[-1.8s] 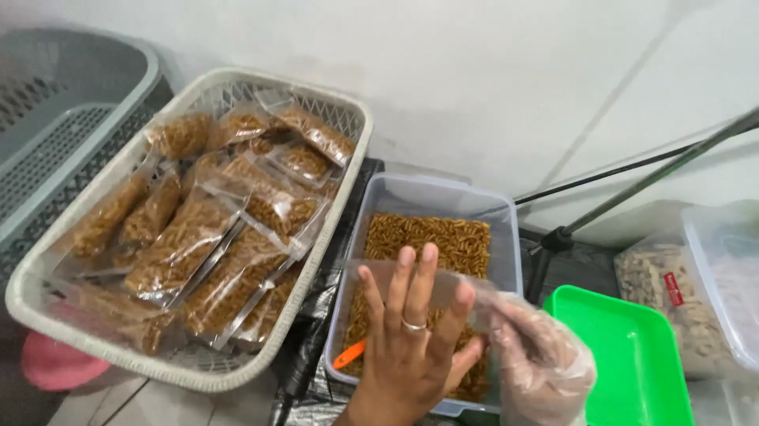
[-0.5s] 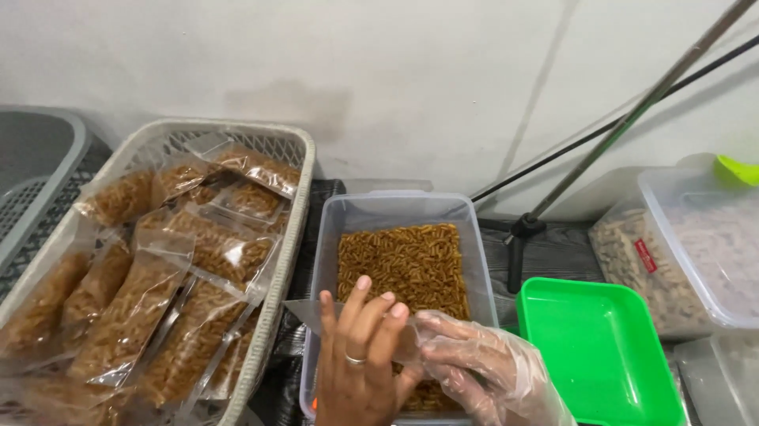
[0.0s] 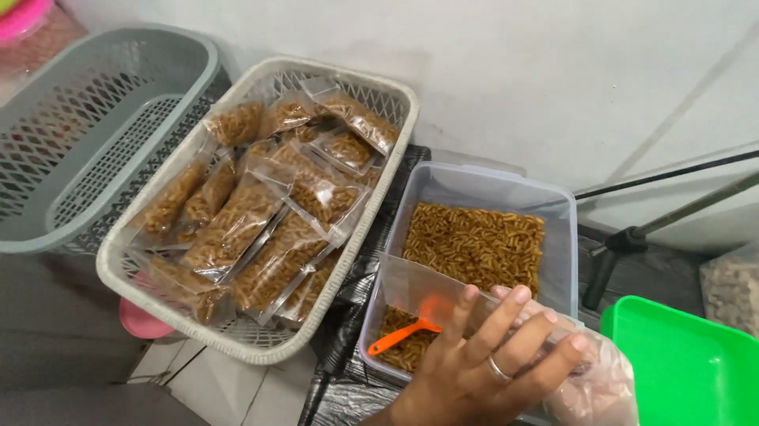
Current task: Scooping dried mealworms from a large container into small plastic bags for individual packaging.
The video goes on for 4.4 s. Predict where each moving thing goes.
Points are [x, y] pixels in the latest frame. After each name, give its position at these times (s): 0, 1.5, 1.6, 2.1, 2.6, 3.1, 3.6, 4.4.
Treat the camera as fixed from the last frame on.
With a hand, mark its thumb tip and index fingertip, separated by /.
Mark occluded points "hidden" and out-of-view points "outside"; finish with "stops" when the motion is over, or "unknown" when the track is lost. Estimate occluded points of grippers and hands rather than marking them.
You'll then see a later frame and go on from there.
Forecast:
clear plastic zip pouch: [474, 310] [465, 301] [467, 301] [460, 309] [475, 314] [458, 318] [457, 319] [487, 270]
left hand: [564, 357]/[575, 341] [381, 267]/[376, 252] [385, 271]/[379, 255] [375, 273]/[368, 268] [384, 278]/[387, 278] [370, 272]/[370, 274] [363, 269]/[363, 275] [509, 336]/[545, 307]
right hand: [510, 352]/[504, 312] [501, 341]/[499, 312] [505, 343]/[503, 313] [506, 354]/[505, 316] [508, 355]/[511, 314] [492, 369]/[507, 321] [481, 381]/[503, 319] [498, 335]/[516, 282]

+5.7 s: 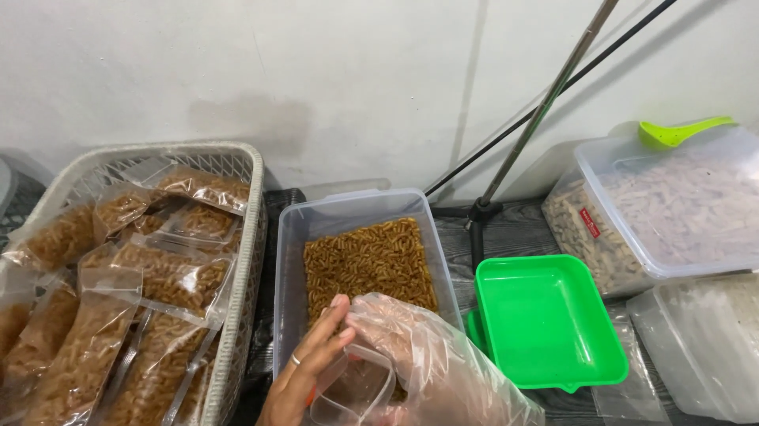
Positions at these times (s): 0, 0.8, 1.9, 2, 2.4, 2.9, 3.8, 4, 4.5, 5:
clear plastic zip pouch: [352, 386] [345, 385] [428, 293] [426, 297] [404, 310] [409, 319] [415, 324] stops
orange plastic scoop: [313, 394] [313, 394] [346, 350] [348, 353] [347, 356] [344, 350] [342, 348] [340, 355] [336, 356] [334, 335]
left hand: outside/[356, 328] [316, 418]/[347, 330] [351, 360]/[332, 348] [350, 360]/[331, 346] [345, 371]/[333, 361] [333, 365]/[333, 346] [338, 362]/[346, 357] [343, 354]/[346, 344] [344, 336]/[341, 346] [343, 330]/[341, 320]

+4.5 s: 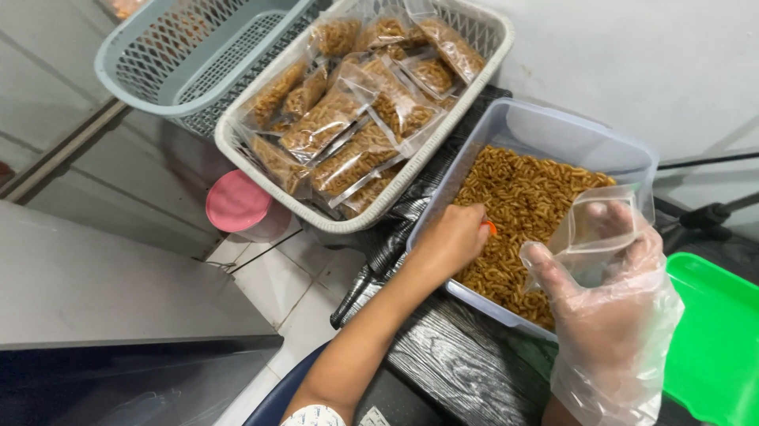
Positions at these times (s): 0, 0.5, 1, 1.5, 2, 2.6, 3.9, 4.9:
clear plastic zip pouch: [593, 237] [595, 237] [585, 231] [570, 228] [555, 233] [531, 214] [543, 220] [588, 226]
orange plastic scoop: [487, 227] [489, 214] [489, 223] [476, 219] [471, 217] [450, 159] [529, 197] [474, 209]
left hand: [484, 230]/[476, 236] [485, 226]/[485, 220] [489, 238]/[485, 240] [475, 239]/[461, 250] [470, 190]/[448, 215] [423, 130]/[431, 163] [522, 247]/[531, 206] [474, 213]/[471, 200]
right hand: [533, 245]/[611, 207] [537, 246]/[618, 206] [533, 250]/[608, 205] [524, 253]/[598, 203] [508, 253]/[571, 206] [495, 236]/[563, 187] [505, 230]/[573, 195] [537, 223]/[629, 196]

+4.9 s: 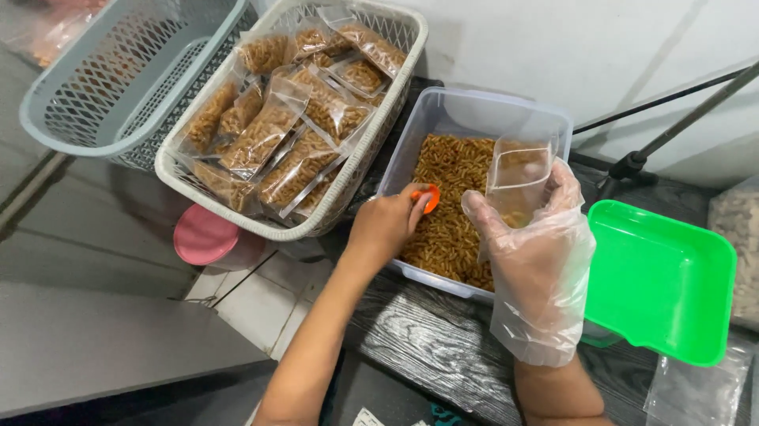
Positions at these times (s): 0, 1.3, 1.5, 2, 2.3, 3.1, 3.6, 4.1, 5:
clear plastic zip pouch: [517, 192] [494, 185] [473, 189] [465, 198] [479, 201] [497, 181] [495, 182] [491, 183] [467, 204]
orange plastic scoop: [425, 196] [410, 187] [386, 153] [430, 178] [460, 193] [428, 203] [435, 237] [436, 224] [430, 179]
left hand: [425, 200]/[422, 188] [395, 161]/[400, 188] [355, 127]/[372, 153] [421, 194]/[415, 186] [458, 241]/[465, 208] [424, 209]/[427, 196] [441, 226]/[426, 256] [430, 208]/[408, 237] [426, 189]/[422, 165]
right hand: [471, 197]/[548, 157] [455, 208]/[517, 163] [449, 218]/[494, 171] [438, 220]/[482, 180] [453, 210]/[503, 175] [455, 209]/[521, 170] [463, 204]/[519, 166] [463, 207]/[516, 167] [442, 225]/[483, 185]

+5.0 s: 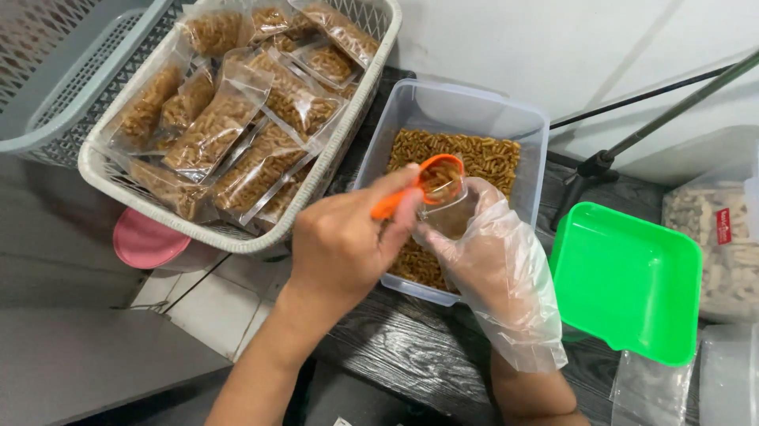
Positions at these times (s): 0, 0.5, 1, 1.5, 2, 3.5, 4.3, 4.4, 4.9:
clear plastic zip pouch: [448, 207] [474, 198] [490, 193] [478, 197] [469, 200] [463, 200] [496, 201] [503, 202] [498, 207]
orange plastic scoop: [416, 187] [427, 168] [403, 211] [405, 235] [397, 211] [384, 185] [403, 192] [407, 205] [408, 230]
left hand: [413, 199]/[407, 170] [414, 223]/[415, 181] [410, 215]/[402, 204] [411, 220]/[387, 243] [388, 191]/[378, 227] [362, 236]/[366, 203] [411, 197]/[405, 192] [415, 205]/[404, 212] [416, 212]/[389, 239]
right hand: [422, 230]/[464, 186] [439, 212]/[481, 177] [451, 207]/[504, 168] [441, 214]/[490, 172] [433, 221]/[476, 177] [437, 217]/[472, 173] [456, 202]/[510, 156] [460, 200]/[520, 155] [458, 207]/[512, 160]

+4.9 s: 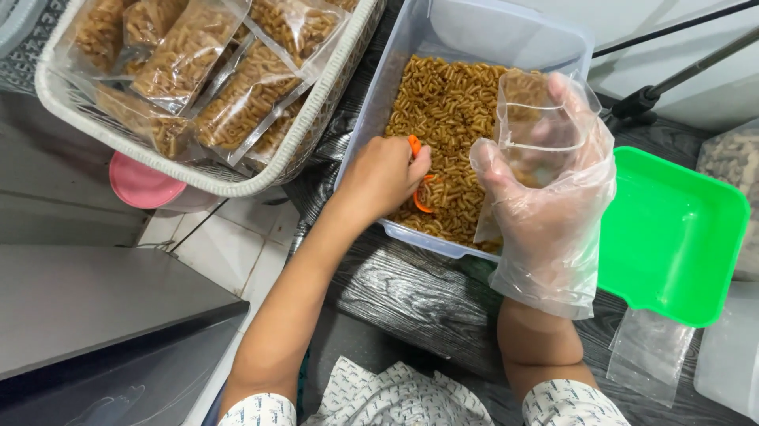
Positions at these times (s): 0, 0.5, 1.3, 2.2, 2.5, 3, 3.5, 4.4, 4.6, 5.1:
clear plastic zip pouch: [531, 144] [480, 148] [523, 147] [484, 153] [514, 160] outside [718, 220] [701, 199] [737, 224] [669, 335]
orange plastic scoop: [419, 172] [368, 93] [497, 154] [414, 162] [414, 165] [414, 179] [415, 176] [418, 182] [418, 185] [426, 198]
left hand: [429, 151]/[398, 181] [340, 40]/[333, 112] [494, 226]/[508, 179] [419, 152]/[407, 156] [417, 154]/[397, 166] [423, 154]/[396, 178] [424, 153]/[397, 175] [428, 171]/[398, 182] [427, 172]/[397, 188] [436, 176]/[390, 194]
right hand: [482, 145]/[556, 84] [462, 161]/[501, 93] [471, 155]/[509, 93] [455, 156]/[505, 106] [471, 157]/[550, 101] outside [686, 185]/outside [671, 199]/[736, 171] [717, 202]/outside [626, 300]/[684, 287]

